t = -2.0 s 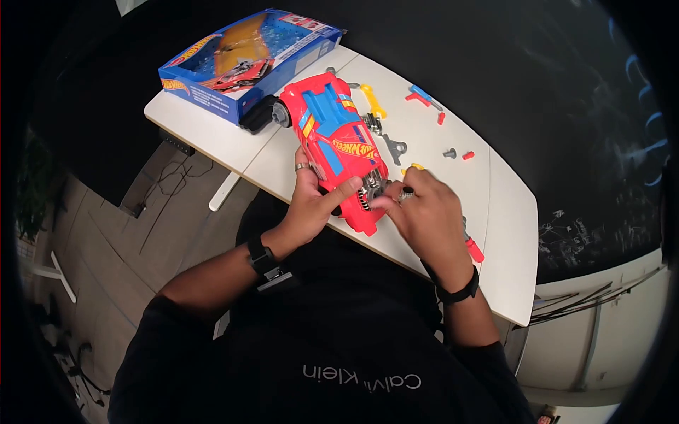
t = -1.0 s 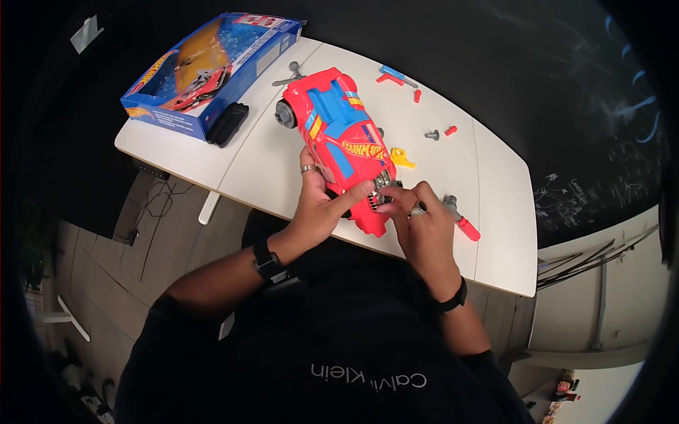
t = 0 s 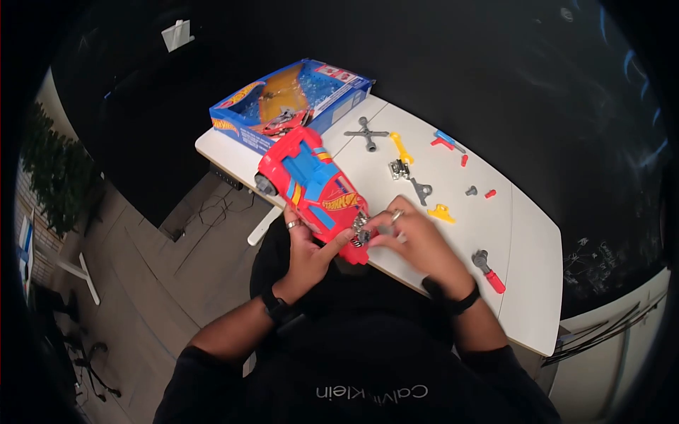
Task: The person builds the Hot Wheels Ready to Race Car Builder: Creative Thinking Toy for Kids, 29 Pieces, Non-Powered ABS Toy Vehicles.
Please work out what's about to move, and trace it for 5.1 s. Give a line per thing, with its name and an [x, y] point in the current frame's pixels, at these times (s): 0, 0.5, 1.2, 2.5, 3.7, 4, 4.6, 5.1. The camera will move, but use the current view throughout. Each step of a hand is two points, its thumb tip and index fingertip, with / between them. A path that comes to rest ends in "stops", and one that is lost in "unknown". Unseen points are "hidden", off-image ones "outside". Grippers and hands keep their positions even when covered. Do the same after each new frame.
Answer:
red and yellow toy car: [316, 193] [338, 198] [355, 186] [365, 198] [369, 199] [370, 199] [377, 202] [390, 209]
chrome engine piece with pipes: [399, 170] [396, 167] [423, 171] [376, 195] [370, 190] [362, 185] [357, 177] [376, 189]
left hand: [348, 228]/[310, 188] [324, 203]/[321, 184] [372, 210]/[353, 183] [390, 228]/[385, 205] [390, 237]/[376, 199] [389, 233]/[373, 202] [366, 202]/[372, 190] [377, 215]/[385, 204]
right hand: [372, 239]/[373, 226] [405, 177]/[389, 162] [417, 173]/[429, 159] [379, 214]/[386, 187] [373, 217]/[385, 193] [361, 230]/[379, 190] [386, 256]/[425, 194] [386, 251]/[423, 205]

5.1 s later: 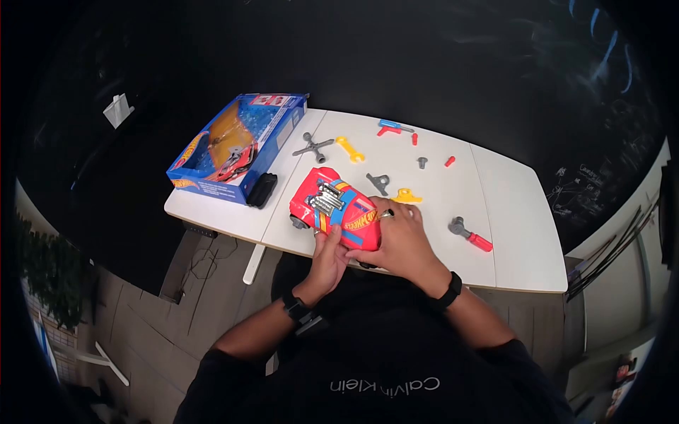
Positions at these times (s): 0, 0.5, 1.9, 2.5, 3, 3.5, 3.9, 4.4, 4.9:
red and yellow toy car: [345, 212] [401, 190] [396, 197] [313, 211] [327, 217] [344, 230] [362, 244] stops
chrome engine piece with pipes: [326, 198] [386, 179] [373, 199] [349, 236] hidden hidden hidden hidden hidden
yellow bumper piece: [406, 197] [406, 197] [406, 197] [406, 197] [403, 197] [425, 194] [454, 172] [408, 157] [358, 185]
left hand: [334, 222]/[341, 209] [300, 210]/[312, 202] [364, 248]/[367, 211] [271, 203]/[313, 183] [287, 201]/[325, 188] [325, 213]/[355, 205] [348, 227]/[353, 207] [348, 231]/[356, 207] [345, 225]/[355, 206]
right hand: [353, 251]/[374, 198] [412, 221]/[417, 171] [406, 220]/[409, 187] [340, 269]/[328, 263] [407, 207]/[400, 190] [419, 202]/[425, 196] [443, 187]/[455, 173] [410, 168]/[404, 150] [366, 189]/[357, 176]

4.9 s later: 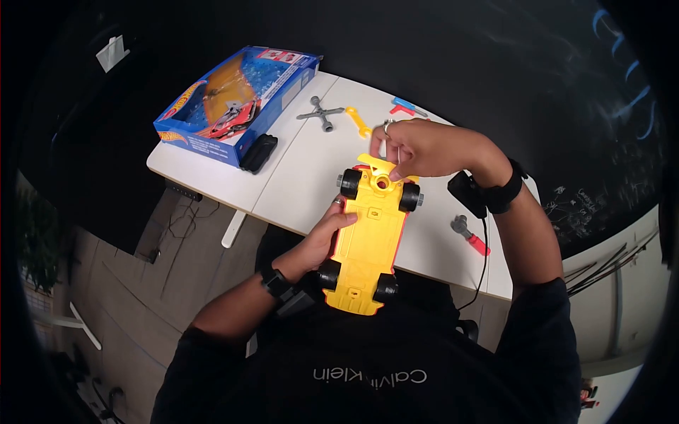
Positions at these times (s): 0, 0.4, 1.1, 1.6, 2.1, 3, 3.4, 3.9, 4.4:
red and yellow toy car: [369, 240] [357, 243] [353, 239] [353, 235] [354, 238] [352, 238] [353, 239] [362, 241] [366, 247]
yellow bumper piece: [382, 170] [356, 176] [358, 174] [357, 172] [344, 172] [353, 172] [358, 174] [363, 171] [372, 177]
gray plastic screw: [434, 151] [434, 151] [434, 151] [433, 149] [356, 172] [355, 183] [357, 184] [376, 189] [382, 198]
left hand: [357, 211]/[368, 189] [349, 187]/[365, 191] [349, 188]/[365, 195] [352, 187]/[364, 193] [352, 190]/[364, 193] [344, 197]/[362, 192] [346, 197]/[363, 193] [357, 221]/[359, 192] [359, 237]/[361, 191]
right hand: [390, 176]/[381, 159] [370, 178]/[355, 164] [426, 99]/[421, 98] [428, 151]/[430, 148] [366, 181]/[362, 171] [363, 190]/[374, 174] [375, 189]/[380, 178] [376, 194]/[371, 182] [382, 203]/[381, 187]

